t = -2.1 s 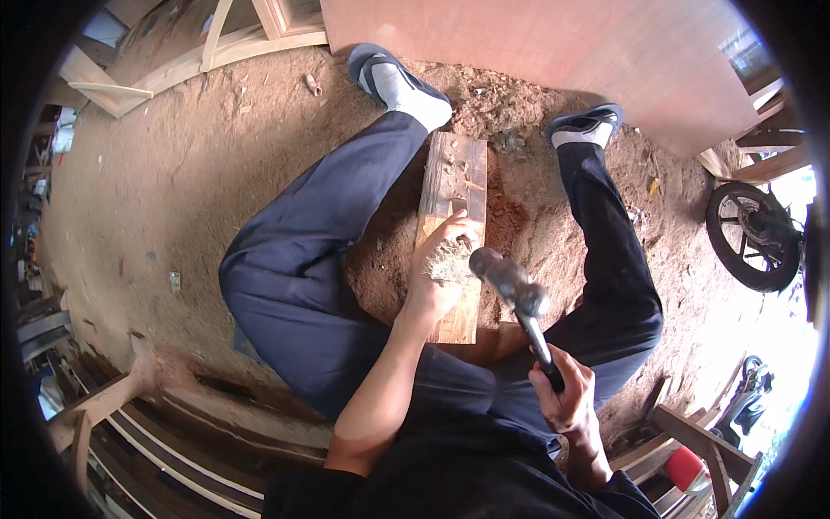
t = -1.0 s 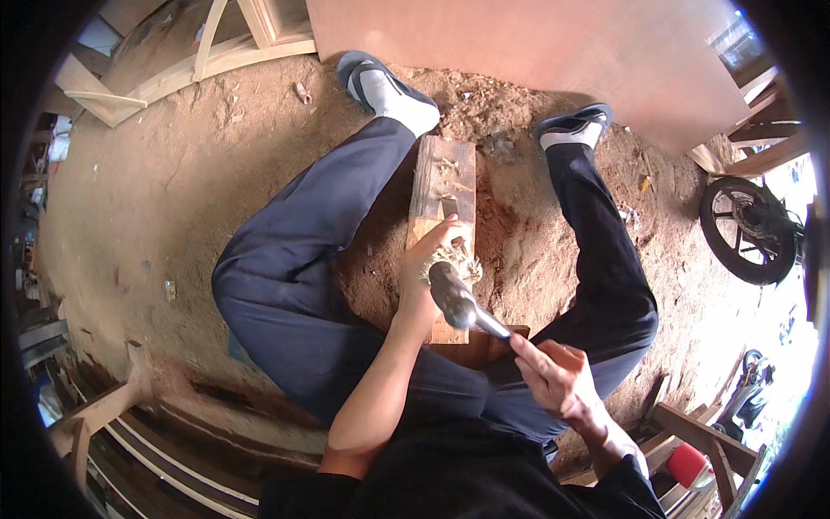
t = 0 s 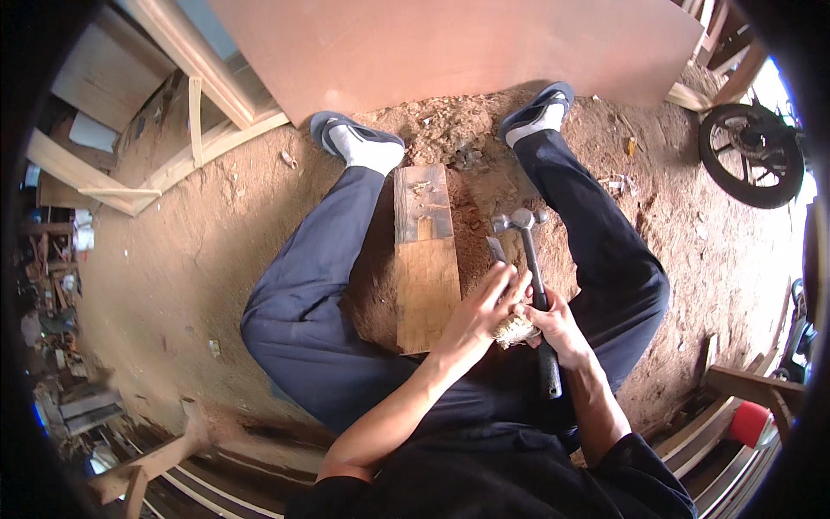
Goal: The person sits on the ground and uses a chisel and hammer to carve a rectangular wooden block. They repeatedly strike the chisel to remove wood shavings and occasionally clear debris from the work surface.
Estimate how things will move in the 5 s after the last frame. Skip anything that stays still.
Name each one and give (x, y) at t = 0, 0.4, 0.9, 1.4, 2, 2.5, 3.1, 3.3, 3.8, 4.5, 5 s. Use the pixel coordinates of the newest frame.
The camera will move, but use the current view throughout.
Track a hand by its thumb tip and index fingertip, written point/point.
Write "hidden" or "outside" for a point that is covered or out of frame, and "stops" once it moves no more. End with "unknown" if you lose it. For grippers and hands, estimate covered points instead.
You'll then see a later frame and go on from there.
ball-peen hammer: (533, 270) (518, 278) (520, 271) (522, 269) (518, 274) (522, 281) (523, 283) (520, 281) (512, 280) (528, 275) (525, 277)
chisel with frayed wooden handle: (508, 311) (497, 303) (493, 300) (497, 298) (493, 303) (495, 301) (495, 298) (494, 300) (493, 322) (453, 280) (425, 283)
rectangular wooden block: (425, 254) (428, 249) (417, 251) (413, 268) stops
left hand: (494, 312)/(517, 275) (467, 292)/(417, 237) (438, 282)/(397, 234) (435, 308)/(388, 264) (454, 298)/(406, 261) (449, 296)/(404, 259) (449, 304)/(409, 265) (452, 300)/(413, 262) (495, 340)/(501, 290) (469, 283)/(459, 265) (447, 287)/(430, 268)
right hand: (516, 306)/(522, 293) (497, 303)/(507, 296) (495, 298)/(504, 290) (496, 295)/(511, 289) (494, 300)/(506, 291) (498, 296)/(507, 289) (500, 297)/(507, 290) (498, 297)/(507, 291) (498, 303)/(502, 290) (532, 277)/(523, 284) (527, 281)/(520, 288)

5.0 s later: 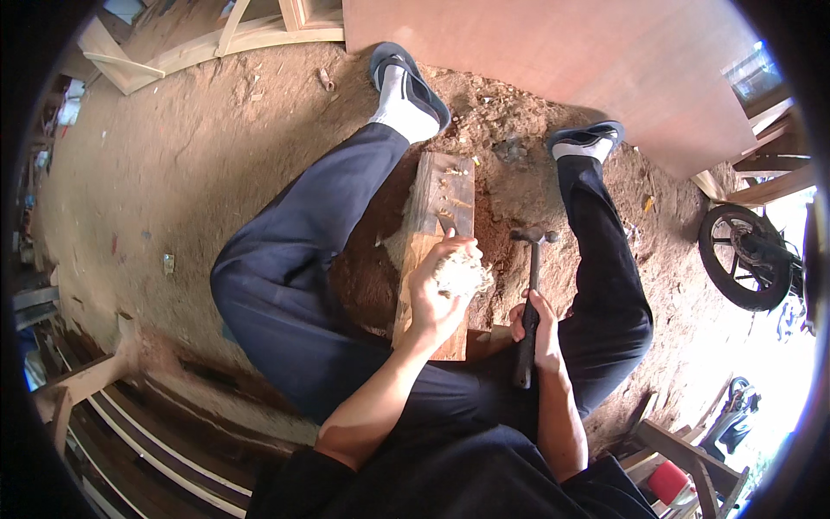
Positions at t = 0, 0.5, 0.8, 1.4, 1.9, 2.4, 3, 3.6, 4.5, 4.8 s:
ball-peen hammer: (533, 285) (531, 285) (534, 283) (522, 331) (540, 368) (569, 336) (589, 345) (491, 341) (440, 362) (438, 394)
chisel with frayed wooden handle: (458, 263) (461, 265) (452, 263) (451, 255) (467, 255) (475, 258) (457, 253) (448, 261) (423, 264) (428, 263)
left hand: (477, 274)/(471, 250) (474, 274)/(477, 258) (469, 273)/(467, 251) (469, 269)/(466, 237) (477, 268)/(479, 234) (483, 269)/(485, 239) (475, 267)/(474, 242) (462, 272)/(461, 239) (445, 265)/(444, 240) (454, 265)/(458, 240)
right hand: (534, 290)/(523, 294) (526, 295)/(520, 299) (524, 299)/(519, 293) (529, 370)/(533, 338) (535, 382)/(543, 362) (558, 376)/(562, 362) (568, 383)/(569, 372) (526, 383)/(537, 359) (509, 398)/(524, 380) (514, 390)/(533, 379)

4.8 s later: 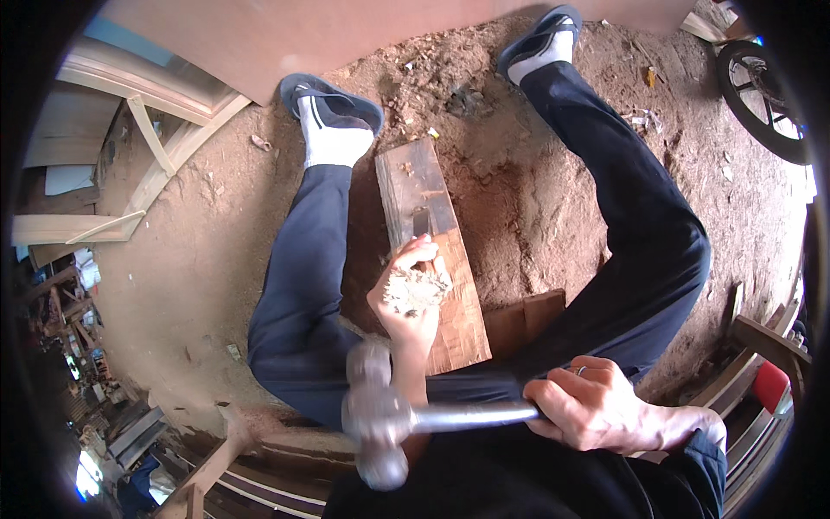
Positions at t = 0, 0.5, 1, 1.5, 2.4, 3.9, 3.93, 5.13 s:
ball-peen hammer: (441, 418) (440, 396) (452, 366) (456, 362) (456, 377) (443, 390) (451, 349) (441, 359)
chisel with frayed wooden handle: (414, 280) (422, 271) (418, 272) (418, 270) (421, 274) (397, 273) (405, 266) (411, 258)
left hand: (445, 267)/(433, 246) (451, 261)/(448, 243) (442, 257)/(437, 244) (441, 255)/(433, 237) (445, 261)/(440, 247) (433, 256)/(429, 238) stops

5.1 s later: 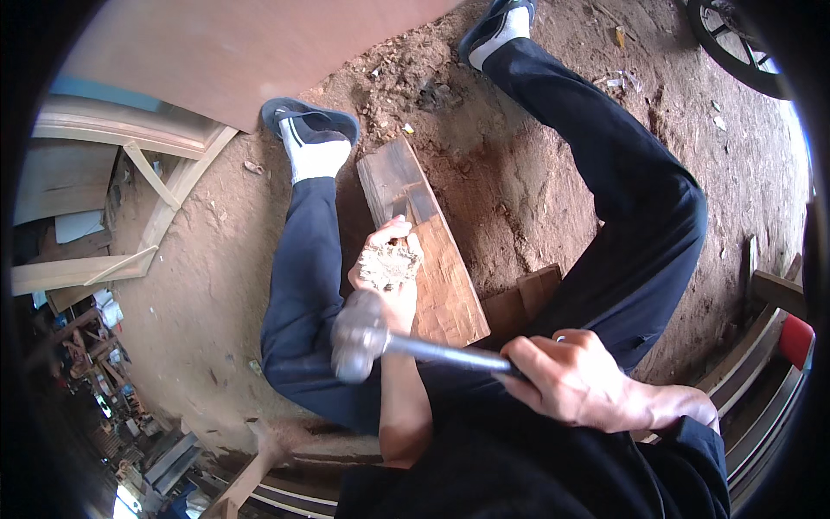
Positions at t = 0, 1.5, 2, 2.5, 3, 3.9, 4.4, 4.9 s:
ball-peen hammer: (421, 349) (418, 315) (409, 343) (459, 309) (553, 251) (561, 269) (560, 269) (563, 258)
chisel with frayed wooden handle: (388, 257) (384, 247) (385, 252) (399, 250) (430, 291) (481, 291) (478, 294) (471, 292)
left hand: (404, 253)/(398, 238) (413, 236)/(399, 225) (401, 232)/(400, 218) (420, 246)/(413, 232) (447, 284)/(440, 265) (491, 289)/(482, 272) (489, 289)/(481, 273) (485, 285)/(482, 276)
right hand: (504, 379)/(515, 361) (500, 349)/(522, 338) (498, 362)/(510, 347) (513, 352)/(528, 342) (557, 288)/(561, 307) (559, 284)/(563, 295) (559, 286)/(562, 297) (562, 277)/(567, 289)

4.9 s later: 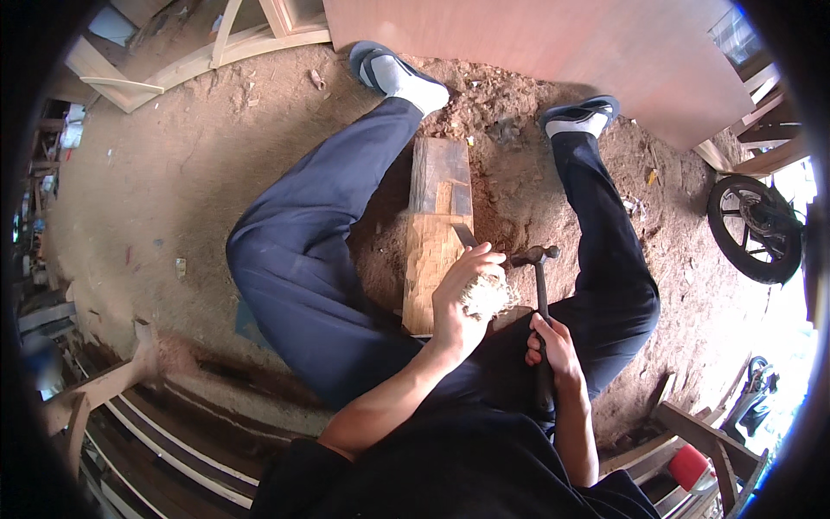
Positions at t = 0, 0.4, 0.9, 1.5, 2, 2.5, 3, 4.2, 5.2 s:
ball-peen hammer: (542, 301) (542, 300) (540, 298) (540, 298) (540, 298) (540, 299) (564, 304) (486, 335) (583, 362)
chisel with frayed wooden handle: (481, 285) (438, 271) (439, 266) (435, 265) (434, 266) (442, 268) (441, 270) (435, 263) (453, 256)
left hand: (494, 286)/(501, 275) (461, 273)/(460, 260) (463, 269)/(458, 252) (451, 269)/(454, 253) (451, 270)/(453, 253) (456, 272)/(459, 254) (460, 272)/(456, 254) (452, 277)/(450, 254) (465, 259)/(459, 239)
right hand: (535, 315)/(533, 328) (539, 313)/(535, 327) (537, 313)/(534, 326) (537, 315)/(535, 328) (536, 316)/(534, 328) (536, 317)/(535, 329) (545, 350)/(544, 338) (535, 375)/(513, 342) (547, 385)/(542, 360)

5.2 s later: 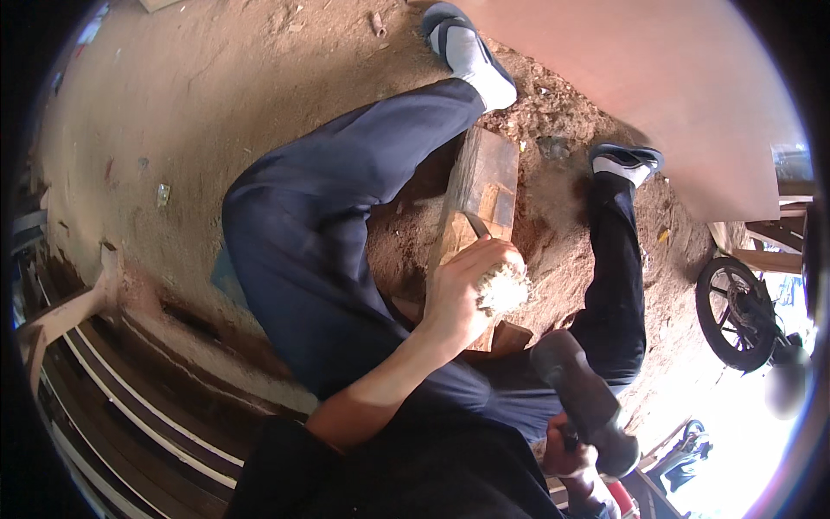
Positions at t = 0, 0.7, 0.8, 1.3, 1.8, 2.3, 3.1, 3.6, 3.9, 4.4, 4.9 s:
ball-peen hammer: (584, 409) (561, 365) (608, 405) (576, 363) (554, 370) (546, 353) (591, 348) (577, 347) (580, 366) (625, 403) (587, 366)
right hand: (544, 419)/(551, 398) (548, 405)/(552, 403) (553, 420)/(557, 417) (549, 411)/(569, 383) (540, 420)/(556, 396) (538, 406)/(556, 374) (558, 403)/(589, 371) (542, 412)/(571, 373) (552, 416)/(576, 387) (551, 422)/(576, 402) (543, 420)/(577, 390)

